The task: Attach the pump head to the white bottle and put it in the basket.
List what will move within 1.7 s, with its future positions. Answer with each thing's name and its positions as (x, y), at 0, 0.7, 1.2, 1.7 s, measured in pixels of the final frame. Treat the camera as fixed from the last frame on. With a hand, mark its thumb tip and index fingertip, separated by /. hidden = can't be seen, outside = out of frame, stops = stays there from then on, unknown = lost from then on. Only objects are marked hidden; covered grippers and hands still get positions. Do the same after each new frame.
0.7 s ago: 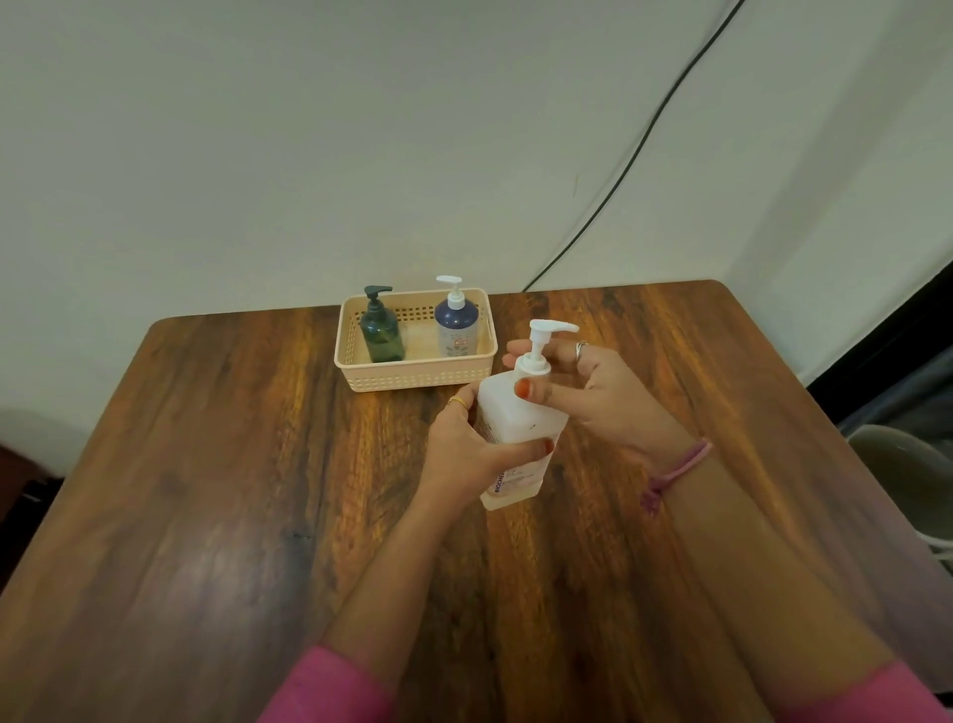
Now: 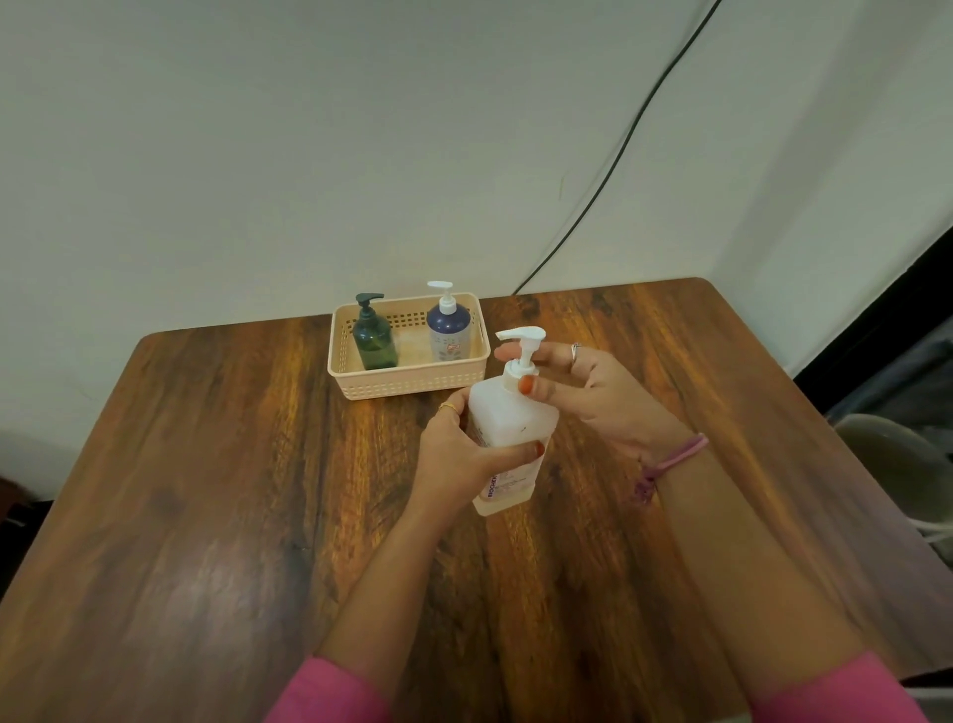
white rectangular bottle: (509, 441) (518, 442) (517, 442) (542, 367)
white pump head: (527, 347) (537, 354) (523, 359) (553, 311)
left hand: (537, 446)/(490, 388) (548, 446)/(495, 388) (548, 451)/(499, 392) (539, 379)/(512, 352)
right hand: (516, 386)/(507, 352) (514, 390)/(510, 359) (530, 447)/(526, 375) (547, 382)/(549, 327)

